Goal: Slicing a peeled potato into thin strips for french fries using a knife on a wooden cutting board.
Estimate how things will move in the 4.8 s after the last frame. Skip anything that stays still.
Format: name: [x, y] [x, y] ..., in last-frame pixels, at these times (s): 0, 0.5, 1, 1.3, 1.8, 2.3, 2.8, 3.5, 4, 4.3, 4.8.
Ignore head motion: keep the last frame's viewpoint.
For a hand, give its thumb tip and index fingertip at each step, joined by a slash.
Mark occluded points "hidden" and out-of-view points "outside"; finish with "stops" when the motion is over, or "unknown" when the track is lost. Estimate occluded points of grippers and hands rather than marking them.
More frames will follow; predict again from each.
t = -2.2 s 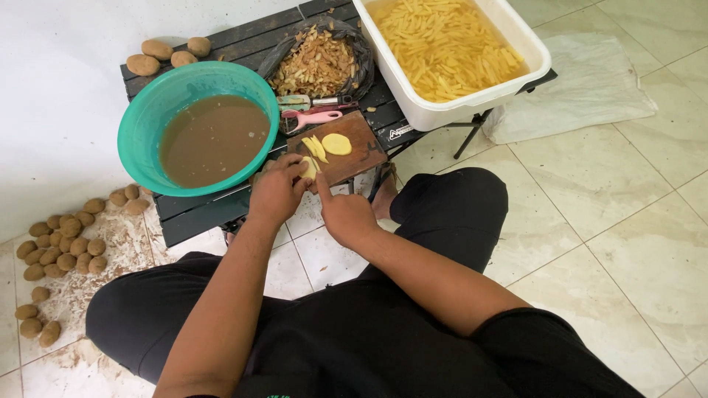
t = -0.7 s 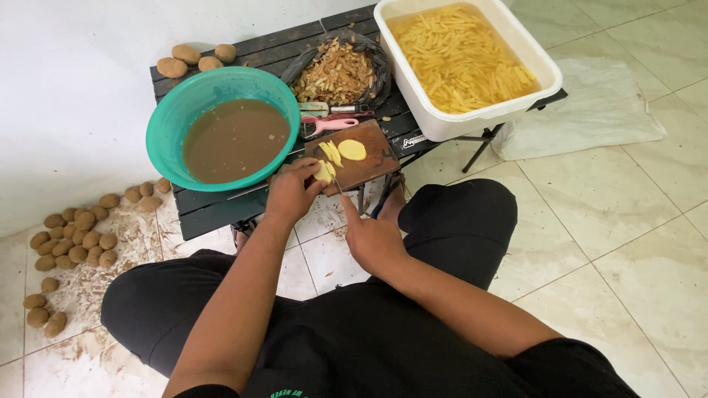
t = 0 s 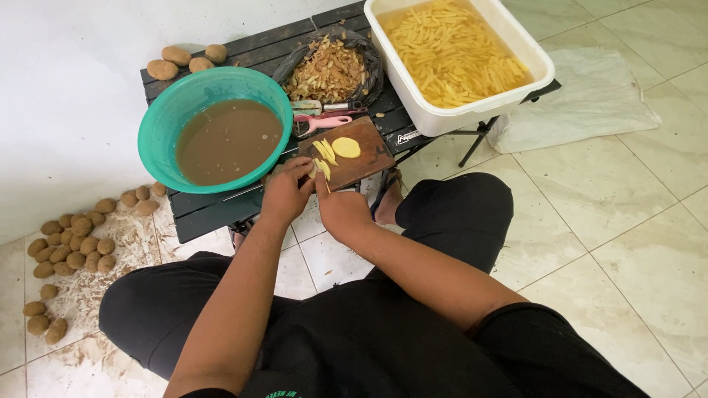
knife with orange handle: [324, 180] [330, 189] [322, 181] [321, 178] [329, 194] [321, 182] [326, 194] [365, 176] [377, 175] [386, 174] [354, 180]
round peeled potato slice: [346, 147] [346, 147] [346, 147] [346, 147] [346, 147] [346, 147] [346, 147] [346, 147] [346, 147] [354, 153] [321, 179]
left hand: [315, 182]/[314, 166] [316, 180]/[312, 165] [316, 181]/[311, 168] [313, 181]/[311, 168] [314, 179]/[309, 169] [313, 179]/[309, 170] [315, 180]/[310, 169] [323, 175]/[310, 159] [330, 168]/[314, 146] [349, 167]/[351, 146] [315, 180]/[315, 168]
right hand: [331, 201]/[321, 174] [346, 226]/[338, 190] [334, 218]/[324, 183] [330, 203]/[320, 173] [344, 231]/[335, 195] [327, 209]/[322, 175] [338, 210]/[332, 176] [372, 203]/[366, 170] [386, 199]/[378, 167] [391, 196]/[386, 163] [364, 207]/[354, 176]

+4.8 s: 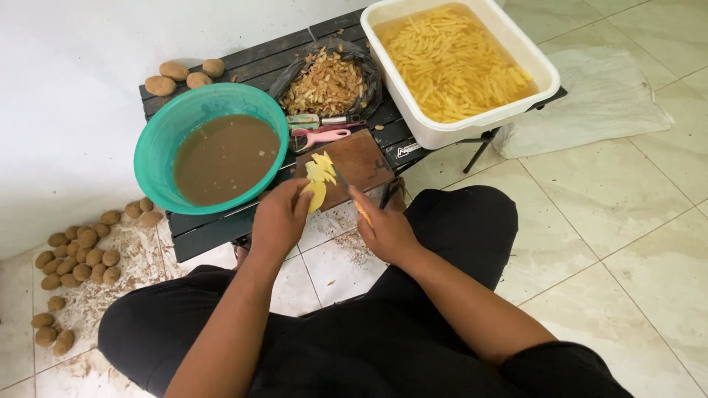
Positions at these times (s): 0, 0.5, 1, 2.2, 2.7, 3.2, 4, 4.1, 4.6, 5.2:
knife with orange handle: [350, 193] [318, 184] [343, 182] [330, 190] [321, 178] [326, 188] [323, 179] [322, 177] [317, 179] [330, 204]
peeled potato slice: [316, 172] [319, 169] [338, 164] stops
round peeled potato slice: [314, 196] [294, 202] [319, 183] stops
small bunch of potato strips: [324, 163] [326, 159] [336, 150] stops
left hand: [309, 195]/[309, 182] [287, 200]/[289, 189] [316, 179]/[330, 168] [324, 193]/[313, 171] [322, 195]/[315, 174] stops
right hand: [360, 221]/[350, 190] [329, 209]/[322, 183] [353, 207]/[348, 182] [341, 220]/[336, 187] [323, 203]/[329, 199] [337, 217]/[331, 187] [332, 207]/[329, 177] [329, 204]/[327, 175] [324, 206]/[323, 175] [347, 239]/[339, 205]

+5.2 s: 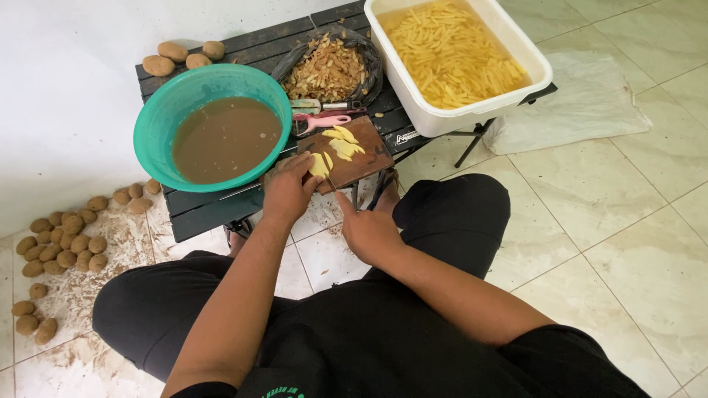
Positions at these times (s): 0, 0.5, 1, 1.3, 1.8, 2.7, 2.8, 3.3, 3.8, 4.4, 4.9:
knife with orange handle: [333, 187] [328, 178] [322, 164] [319, 158] [316, 156] [327, 184] [331, 193] [328, 174] [316, 165] [319, 176] [325, 178]
right hand: [349, 221]/[342, 188] [337, 214]/[332, 180] [332, 195]/[328, 164] [326, 185]/[324, 157] [325, 186]/[323, 159] [340, 221]/[333, 187] [345, 230]/[336, 195] [340, 201]/[337, 171] [326, 192]/[322, 172] [330, 208]/[326, 184] [338, 210]/[334, 179]

